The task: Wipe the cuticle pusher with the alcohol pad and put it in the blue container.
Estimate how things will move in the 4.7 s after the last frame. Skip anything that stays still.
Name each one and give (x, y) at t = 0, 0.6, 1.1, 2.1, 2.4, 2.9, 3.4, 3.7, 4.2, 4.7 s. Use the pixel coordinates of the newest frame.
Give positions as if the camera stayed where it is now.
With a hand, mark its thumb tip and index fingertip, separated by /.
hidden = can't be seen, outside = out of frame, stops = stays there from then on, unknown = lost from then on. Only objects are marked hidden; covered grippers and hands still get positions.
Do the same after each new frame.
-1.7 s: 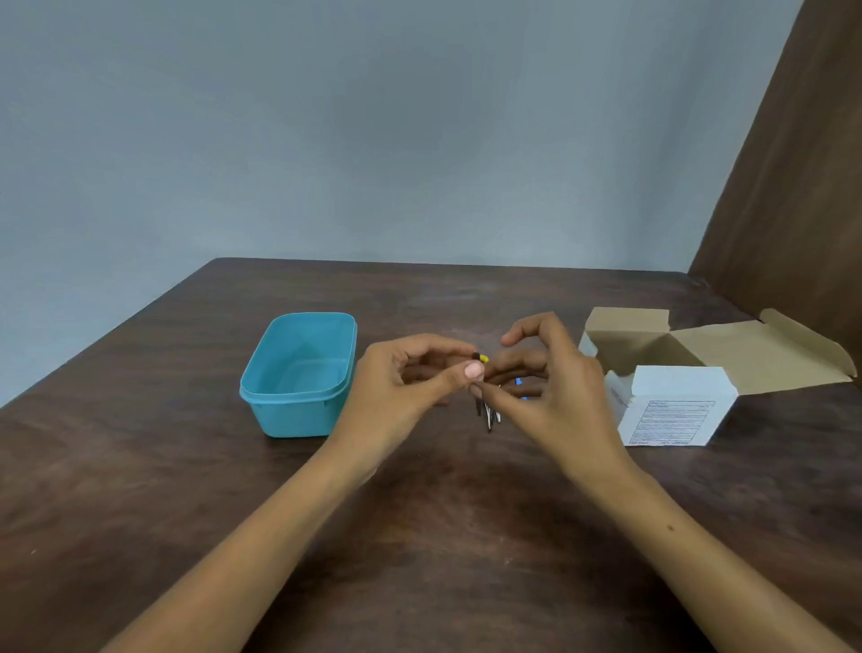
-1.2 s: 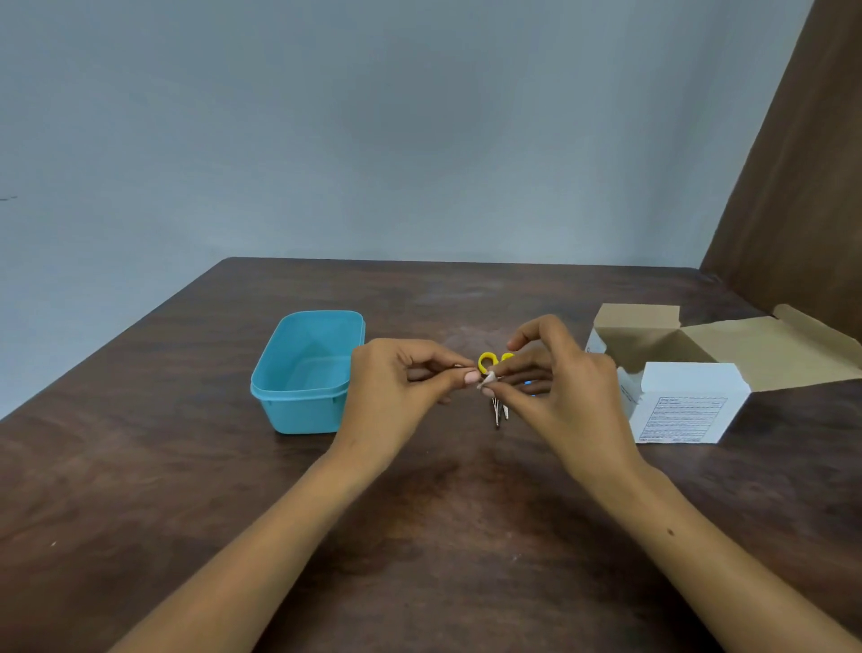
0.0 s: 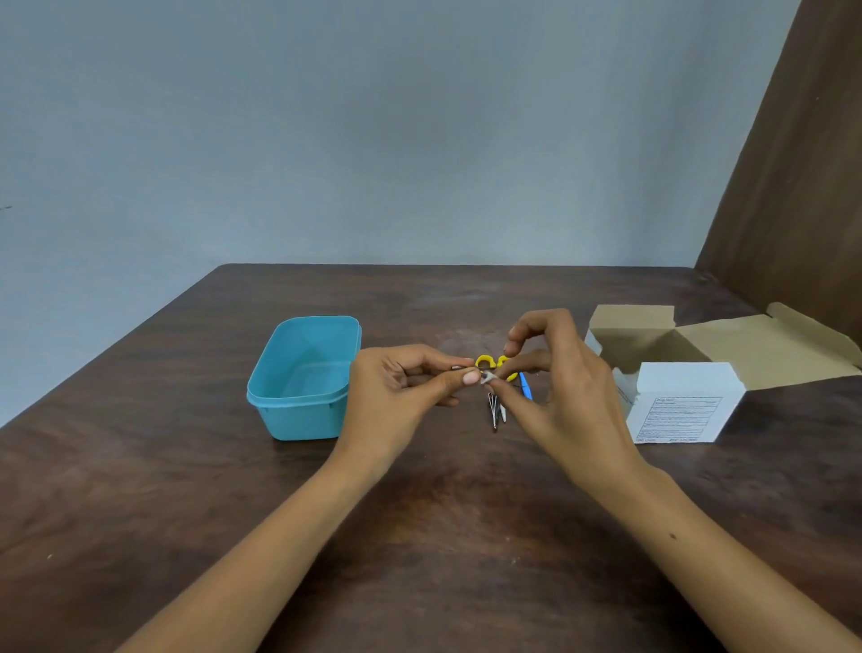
slim metal tweezer-like cuticle pusher: (475, 372) (474, 362) (477, 362) (486, 382) (476, 377) (480, 390) (478, 390) (475, 390) (481, 393) (484, 392)
small white alcohol pad: (488, 377) (497, 378) (523, 374) (494, 383) (495, 389) (486, 389) (484, 387) (489, 396) (479, 392) (481, 392)
left hand: (473, 372)/(473, 363) (459, 359)/(461, 351) (456, 354)/(457, 350) (473, 370)/(476, 360) (456, 355)/(460, 352) (466, 368)/(475, 361) (467, 370)/(465, 364) (465, 369)/(465, 362) (472, 377)/(474, 363) (475, 380)/(473, 374)
right hand: (487, 378)/(513, 342) (492, 378)/(528, 335) (523, 380)/(538, 341) (494, 387)/(507, 370) (495, 395)/(511, 376) (488, 391)/(504, 376) (488, 395)/(500, 383) (484, 396)/(491, 387) (473, 405)/(494, 385) (475, 399)/(503, 378)

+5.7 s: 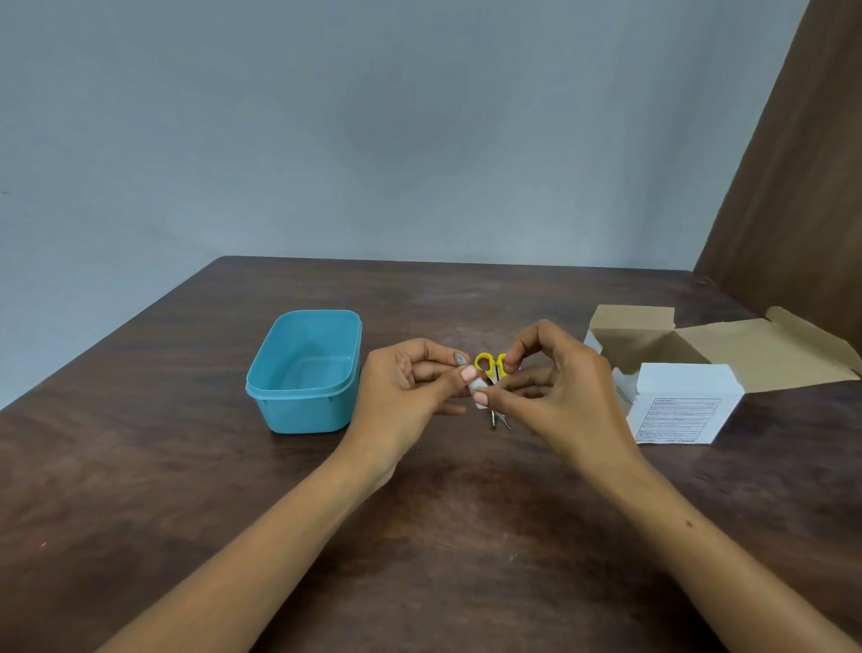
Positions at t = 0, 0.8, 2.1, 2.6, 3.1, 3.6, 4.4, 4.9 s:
slim metal tweezer-like cuticle pusher: (481, 385) (472, 381) (454, 364) (467, 377) (468, 379) (460, 371) (467, 379) (470, 377)
small white alcohol pad: (478, 390) (478, 396) (502, 394) (489, 392) (490, 397) (493, 382) (484, 393) (498, 401)
left hand: (474, 371)/(470, 365) (461, 357)/(459, 351) (462, 353)/(464, 348) (473, 365)/(475, 363) (472, 367)/(474, 367) (464, 358)/(468, 360) (472, 364)/(473, 366) (474, 363)/(475, 362)
right hand: (474, 397)/(510, 366) (479, 406)/(511, 370) (507, 402)/(529, 378) (486, 407)/(494, 393) (491, 406)/(491, 395) (497, 382)/(501, 373) (479, 404)/(491, 387) (499, 412)/(509, 392)

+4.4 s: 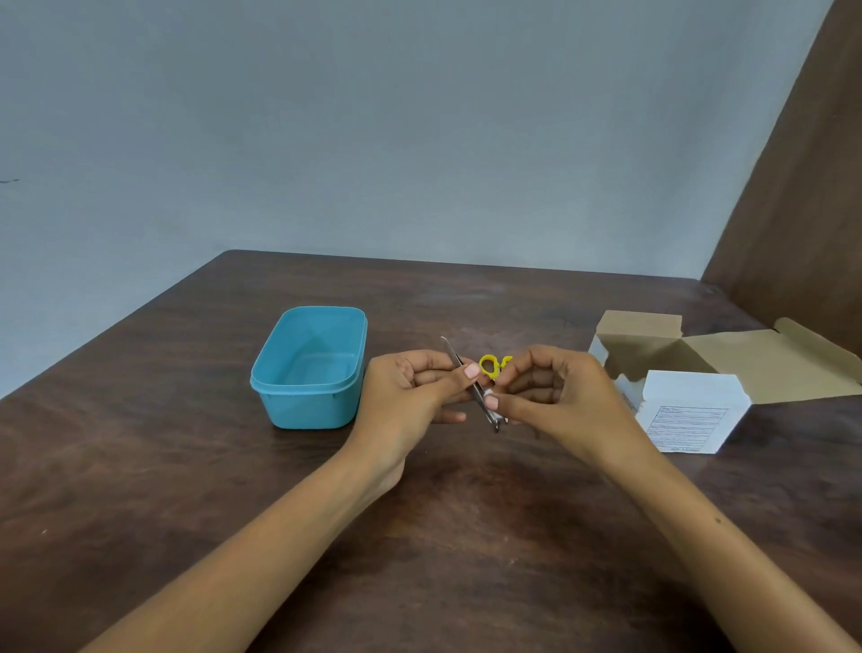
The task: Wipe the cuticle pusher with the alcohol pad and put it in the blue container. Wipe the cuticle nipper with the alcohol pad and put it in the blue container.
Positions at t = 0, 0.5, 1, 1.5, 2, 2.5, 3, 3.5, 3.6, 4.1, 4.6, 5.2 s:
slim metal tweezer-like cuticle pusher: (473, 380) (476, 378) (470, 366) (415, 305) (320, 350) (333, 363) (345, 376) stops
small white alcohol pad: (489, 394) (503, 403) (516, 386) (484, 385) (489, 384) (498, 376) (527, 357) (521, 372) (522, 373) (518, 375) (518, 372) (508, 384)
silver nail clipper (cuticle nipper): (496, 423) (496, 423) (496, 423) (496, 423) (496, 423) (496, 423) (496, 423) (493, 411) (492, 411) (491, 419) (492, 362) (495, 394)
left hand: (478, 365)/(478, 367) (480, 364)/(481, 363) (474, 354)/(475, 348) (426, 294)/(421, 295) (336, 340)/(326, 335) (379, 302)/(375, 316) (484, 403)/(514, 379) (469, 397)/(490, 400) (461, 396)/(493, 395) (474, 412)/(490, 405) (476, 367)/(480, 358) (500, 400)/(502, 386)
right hand: (484, 405)/(496, 388) (503, 414)/(514, 394) (511, 386)/(533, 376) (484, 384)/(497, 388) (493, 385)/(501, 388) (500, 383)/(508, 383) (530, 358)/(524, 353) (524, 366)/(518, 369) (525, 366)/(519, 368) (506, 380)/(519, 374) (513, 368)/(529, 365) (502, 376)/(518, 366)

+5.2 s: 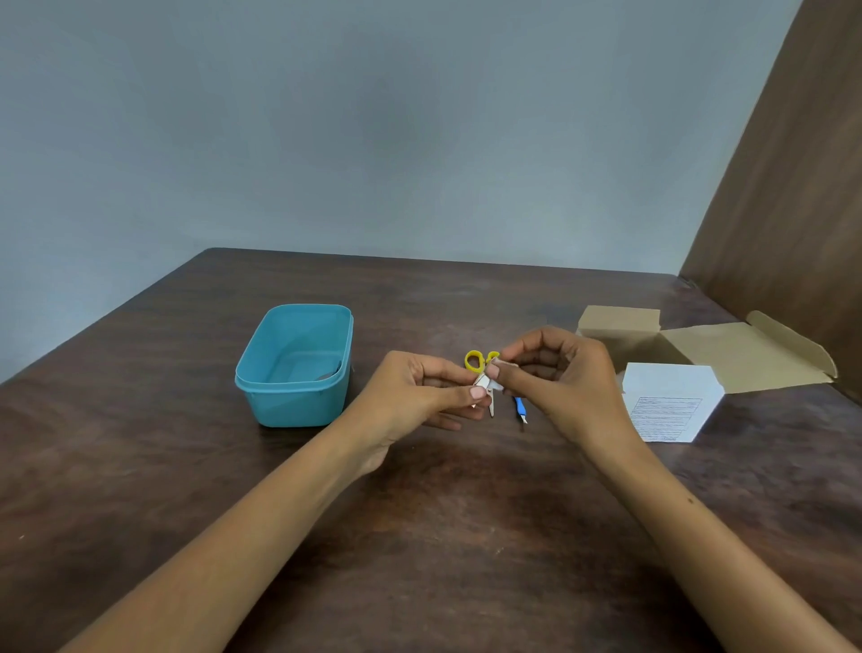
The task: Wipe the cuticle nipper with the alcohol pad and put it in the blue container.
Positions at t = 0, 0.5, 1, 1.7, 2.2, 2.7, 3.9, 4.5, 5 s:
small white alcohol pad: (493, 378) (515, 360) (496, 365) (483, 372) (501, 345) (481, 372) (483, 364) (494, 364) (494, 364)
silver nail clipper (cuticle nipper): (480, 388) (468, 371) (467, 370) (474, 368) (475, 376) (473, 388) (473, 371) (475, 365) (476, 362)
left hand: (485, 394)/(487, 381) (480, 382)/(474, 373) (474, 376)/(476, 370) (475, 380)/(479, 367) (476, 381)/(479, 371) (473, 377)/(471, 369) (482, 385)/(463, 358) (480, 377)/(460, 351) (475, 370)/(458, 348)
right hand: (487, 370)/(503, 361) (501, 368)/(514, 347) (504, 357)/(505, 349) (481, 369)/(488, 359) (506, 346)/(513, 332) (478, 372)/(488, 364) (485, 365)/(495, 358) (493, 359)/(505, 357) (494, 363)/(504, 359)

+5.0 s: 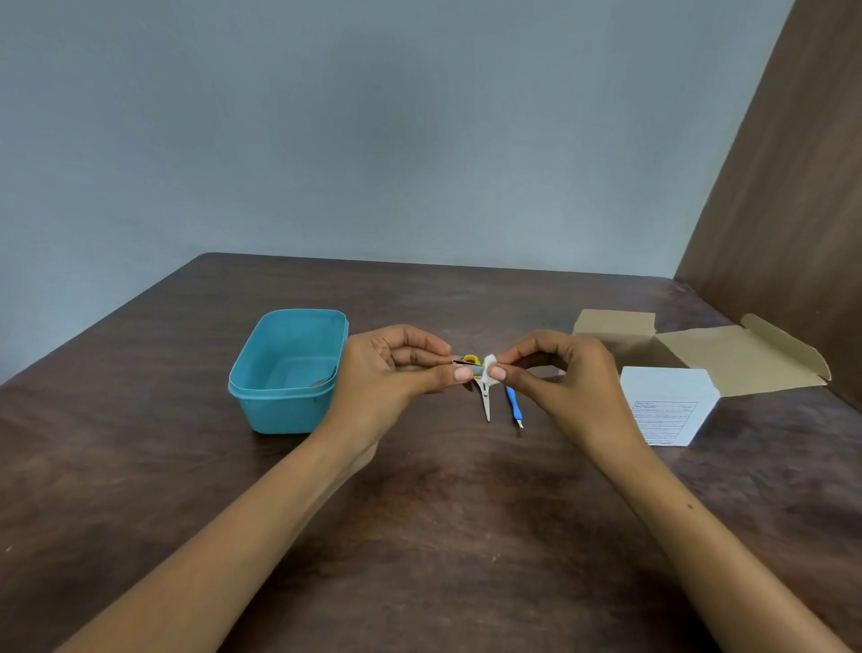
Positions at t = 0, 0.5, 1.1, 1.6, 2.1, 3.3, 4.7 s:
small white alcohol pad: (489, 369) (484, 374) (485, 378) (487, 375) (489, 358) (488, 342) (461, 380)
silver nail clipper (cuticle nipper): (470, 368) (467, 376) (466, 374) (468, 371) (465, 363) (452, 358) (461, 367)
left hand: (470, 376)/(452, 353) (467, 375)/(451, 355) (463, 373)/(451, 351) (462, 370)/(449, 347) (461, 368)/(448, 347) (452, 361)/(466, 353) (455, 373)/(463, 365)
right hand: (489, 369)/(499, 364) (476, 387)/(475, 372) (476, 388)/(479, 377) (475, 386)/(482, 375) (480, 366)/(493, 360) (491, 352)/(486, 340) (469, 380)/(458, 372)

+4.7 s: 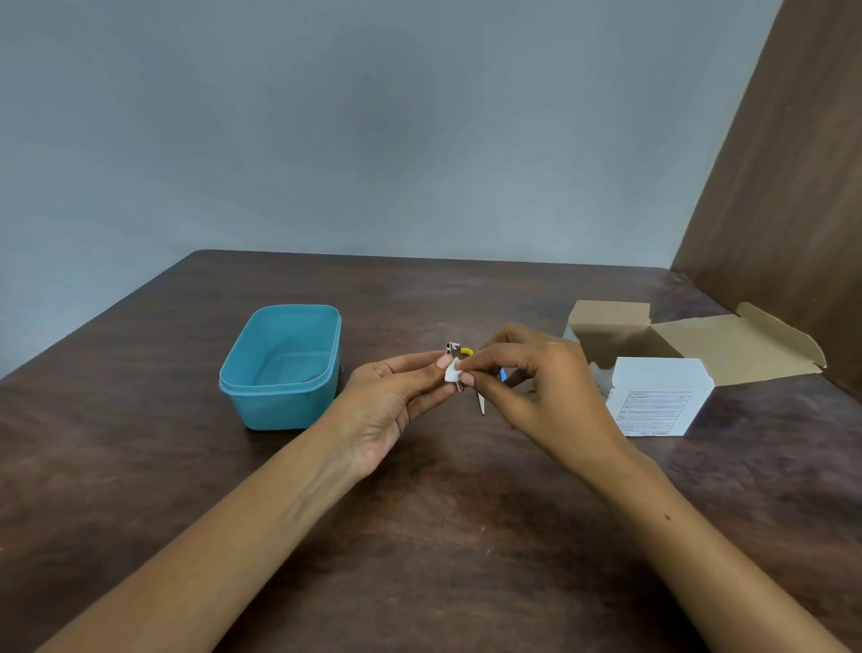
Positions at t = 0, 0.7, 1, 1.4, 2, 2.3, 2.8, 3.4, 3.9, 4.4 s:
small white alcohol pad: (454, 373) (479, 346) (458, 362) (460, 369) (465, 360) (454, 371) (473, 374) (489, 346) (478, 352) (465, 350)
silver nail clipper (cuticle nipper): (454, 359) (448, 364) (462, 384) (459, 388) (457, 383) (453, 386) (459, 379) (467, 370) (464, 372) (460, 375)
left hand: (448, 366)/(456, 358) (451, 376)/(452, 355) (468, 382)/(452, 345) (471, 388)/(448, 346) (467, 383)/(443, 347) (470, 387)/(446, 347) (460, 383)/(451, 345) (462, 379)/(445, 365) (471, 396)/(463, 371) (467, 384)/(464, 362)
right hand: (462, 372)/(451, 364) (488, 348)/(485, 349) (469, 363)/(458, 357) (472, 367)/(464, 362) (476, 359)/(468, 355) (465, 370)/(454, 366) (488, 361)/(459, 365) (496, 349)/(486, 343) (480, 359)/(474, 357) (476, 355)/(469, 344)

